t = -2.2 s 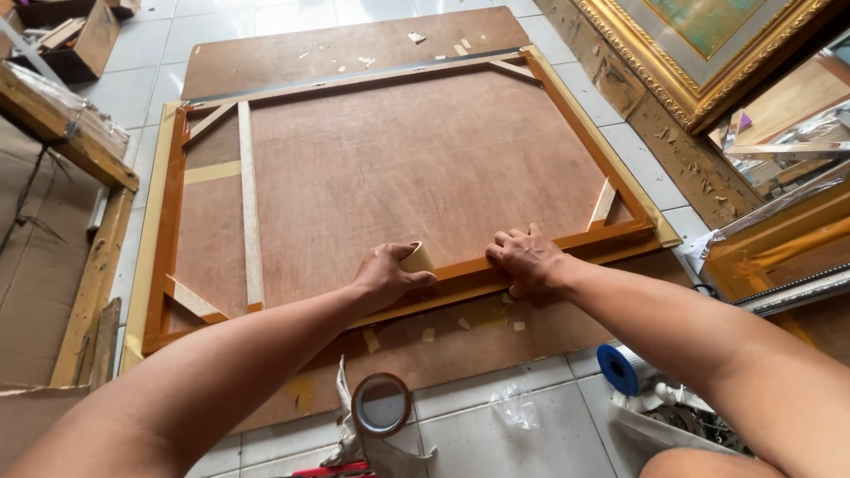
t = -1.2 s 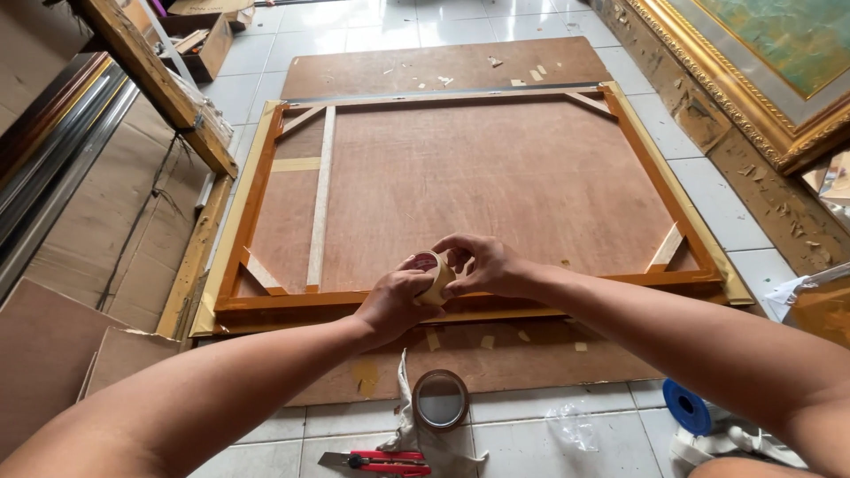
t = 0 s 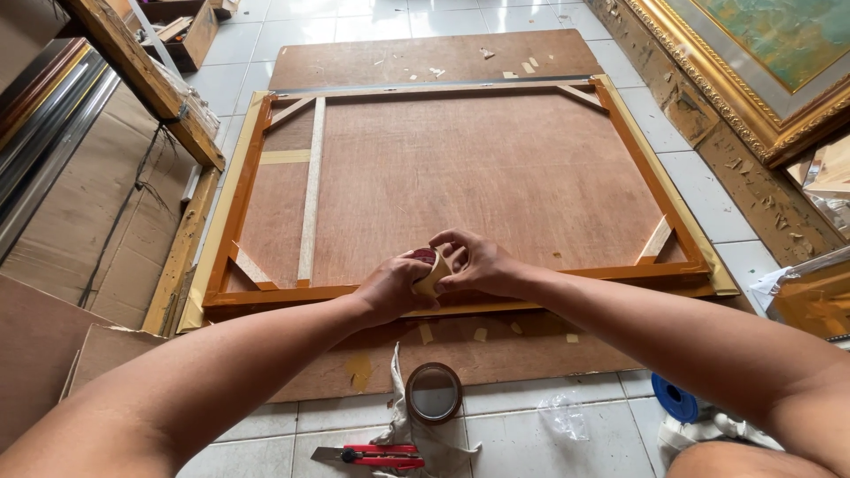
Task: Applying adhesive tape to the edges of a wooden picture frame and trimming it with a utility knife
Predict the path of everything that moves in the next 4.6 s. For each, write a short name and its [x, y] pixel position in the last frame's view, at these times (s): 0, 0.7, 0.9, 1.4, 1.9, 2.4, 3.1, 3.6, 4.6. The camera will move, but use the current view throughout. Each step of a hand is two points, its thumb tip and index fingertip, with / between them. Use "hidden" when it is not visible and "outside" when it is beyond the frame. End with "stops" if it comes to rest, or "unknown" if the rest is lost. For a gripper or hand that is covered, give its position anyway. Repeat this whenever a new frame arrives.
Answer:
beige masking tape roll: [428, 271] [458, 279] [481, 279] [567, 304] [571, 301] [566, 302] stops
left hand: [432, 305]/[424, 291] [466, 306]/[461, 282] [485, 305]/[482, 266] [550, 317]/[577, 297] [570, 315]/[574, 304] [571, 312]/[562, 306] [569, 314]/[558, 307] stops
right hand: [435, 290]/[431, 242] [480, 267]/[479, 246] [535, 264]/[540, 246] [706, 276]/[719, 263] [724, 288]/[737, 274] [718, 294]/[731, 279] [715, 293]/[729, 281] [716, 292]/[734, 282] [722, 292]/[738, 306]

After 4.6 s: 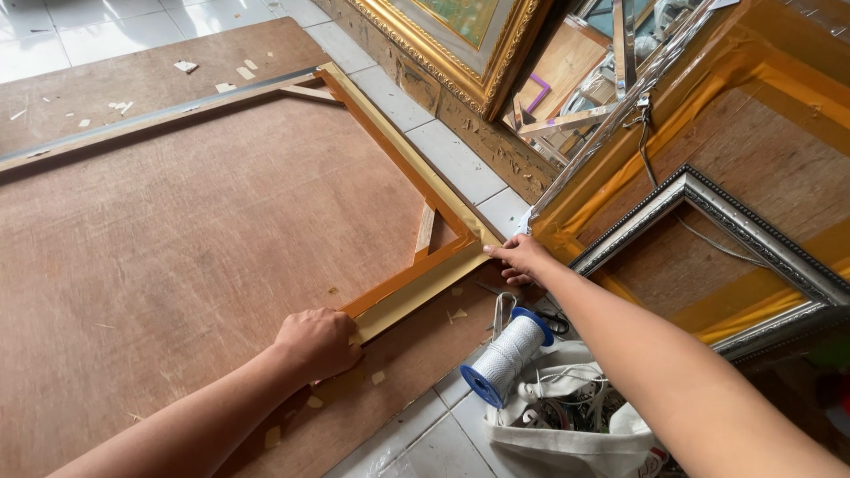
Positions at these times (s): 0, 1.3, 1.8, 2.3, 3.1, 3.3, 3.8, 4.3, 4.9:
beige masking tape roll: [352, 336] [353, 334] [302, 374] [313, 359] [288, 376] [281, 380] [260, 394] [165, 464] hidden
left hand: [352, 348]/[345, 343] [358, 345]/[352, 343] [309, 385]/[328, 354] [307, 381]/[303, 373] [297, 372]/[297, 372] [297, 371]/[297, 369] [237, 417]/[270, 380] outside/[183, 449] [188, 452]/[188, 445]
right hand: [486, 246]/[505, 249] [505, 239]/[497, 258] [506, 232]/[501, 253] [421, 266]/[435, 279] [393, 341]/[375, 309] [418, 328]/[420, 282] [399, 361]/[388, 311] [383, 367]/[381, 315] [321, 416]/[302, 360]

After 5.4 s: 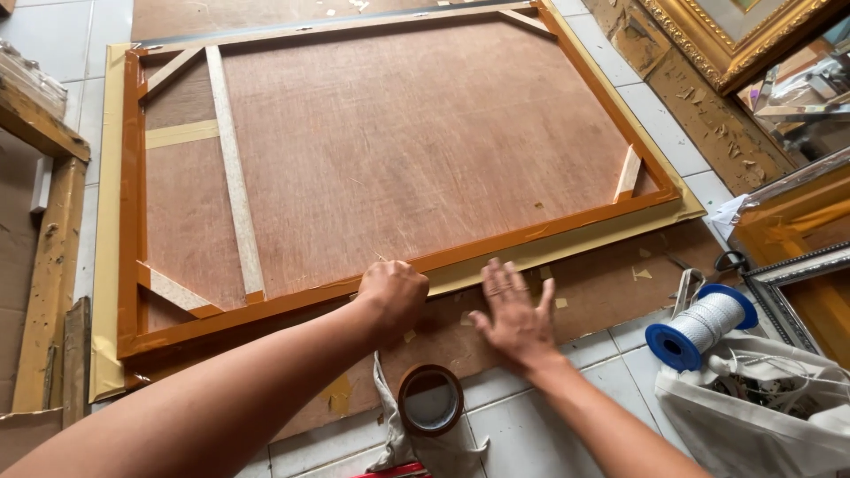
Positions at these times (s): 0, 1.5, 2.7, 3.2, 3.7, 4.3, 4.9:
beige masking tape roll: hidden hidden [401, 293] [395, 300] [168, 369] [154, 307] [91, 413]
left hand: [408, 301]/[399, 296] [398, 306]/[399, 299] [384, 297]/[401, 259] [390, 307]/[388, 272] [188, 377]/[192, 340] [167, 302]/[139, 261] [89, 417]/[111, 381]
right hand: [475, 311]/[484, 267] [556, 287]/[566, 244] [529, 279]/[542, 244] [439, 322]/[424, 283] [428, 304]/[402, 297] [464, 277]/[444, 274] [466, 283]/[445, 274]

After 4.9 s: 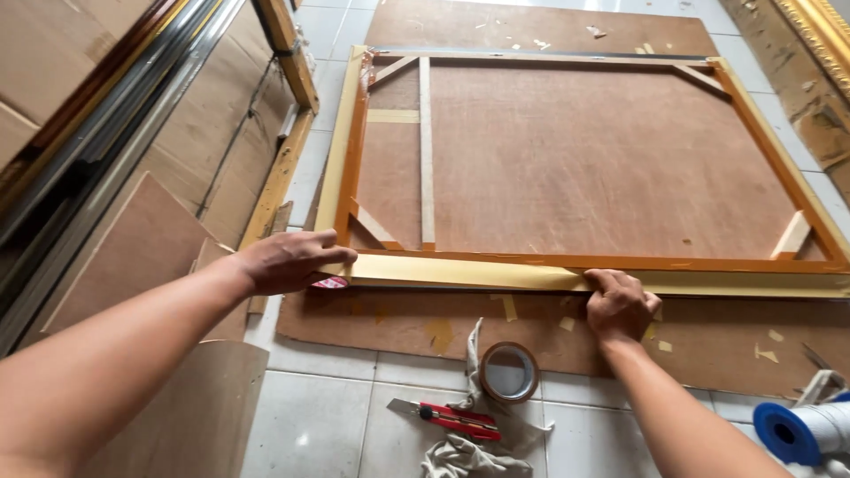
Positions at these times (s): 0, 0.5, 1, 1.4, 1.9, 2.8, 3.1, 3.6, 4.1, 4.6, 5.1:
beige masking tape roll: [332, 272] [285, 274] hidden hidden hidden [273, 270] stops
off-white cloth rag: [471, 449] [471, 449] [471, 449] [471, 449] [471, 449] [459, 374] [567, 326] [431, 277] [646, 309] [429, 273] [477, 288]
left hand: [330, 274]/[351, 255] [293, 288]/[296, 275] [296, 284]/[303, 275] [289, 278]/[307, 272] [304, 293]/[301, 280] [379, 300]/[393, 276] [416, 289]/[420, 250] [417, 287]/[427, 244] [410, 294]/[427, 242] [401, 287]/[417, 243] [324, 265]/[294, 225]
right hand: [604, 286]/[586, 273] [599, 287]/[584, 277] [597, 289]/[580, 276] [586, 287]/[572, 276] [439, 320]/[436, 317] [438, 341]/[440, 353] [565, 272]/[568, 268] [436, 284]/[424, 272] [633, 314]/[611, 285] [435, 296]/[410, 284] [473, 298]/[447, 280]

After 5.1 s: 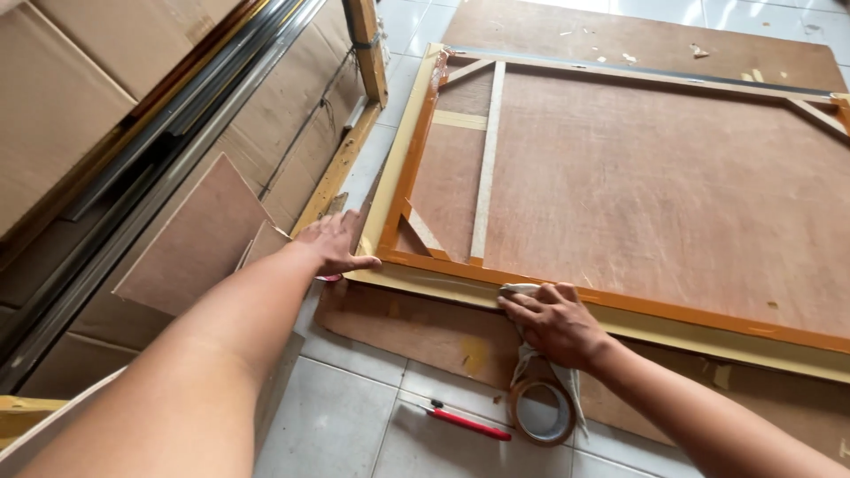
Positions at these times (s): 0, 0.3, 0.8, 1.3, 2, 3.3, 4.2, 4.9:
beige masking tape roll: [328, 270] [328, 270] hidden hidden hidden hidden [330, 249] [331, 249]
red utility knife: [462, 422] [462, 422] [462, 422] [462, 422] [462, 422] [462, 422] [380, 285] [373, 302]
off-white cloth rag: [523, 308] [423, 284] [399, 291] [384, 277] [390, 286] [407, 311] [438, 298] [438, 298]
left hand: [378, 262]/[355, 218] [351, 262]/[336, 227] [348, 253]/[341, 251] [341, 248]/[338, 232] [336, 244]/[339, 233] [334, 240]/[332, 232] [364, 245]/[358, 237] [361, 244]/[358, 237]
right hand: [524, 324]/[499, 300] [426, 301]/[399, 279] [403, 293]/[369, 269] [381, 293]/[354, 262] [394, 301]/[374, 272] [415, 300]/[394, 278] [377, 281]/[372, 307] [378, 281]/[359, 308]

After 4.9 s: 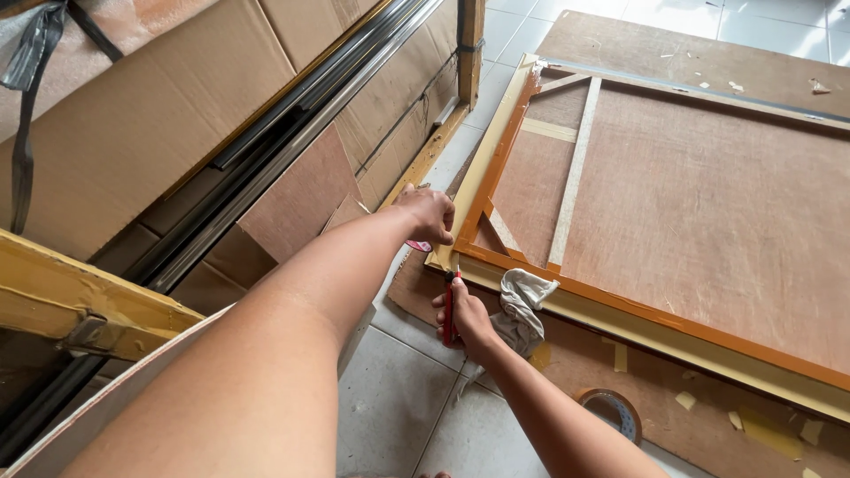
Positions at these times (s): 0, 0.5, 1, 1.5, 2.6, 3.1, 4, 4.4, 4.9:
beige masking tape roll: [421, 242] [421, 242] [417, 242] [408, 226] [406, 245] [408, 245] [432, 208] [537, 229] [614, 339]
red utility knife: [449, 300] [449, 301] [445, 320] [437, 357] [437, 357] [437, 357] [437, 357] [491, 370] [725, 442]
off-white cloth rag: [521, 308] [521, 308] [521, 308] [515, 297] [476, 300] [482, 305] [500, 411] [488, 416] [488, 416]
left hand: [449, 242]/[447, 235] [448, 241]/[447, 235] [443, 242]/[444, 237] [432, 221]/[429, 218] [426, 237]/[418, 236] [429, 234]/[422, 234] [435, 203]/[437, 186] [516, 262]/[547, 220] [585, 359]/[602, 348]
right hand: [459, 280]/[436, 303] [459, 281]/[436, 304] [450, 298]/[430, 326] [499, 310]/[506, 284] [458, 289]/[438, 252] [474, 296]/[450, 263] [433, 358]/[464, 331] [497, 383]/[513, 401] outside/[769, 477]

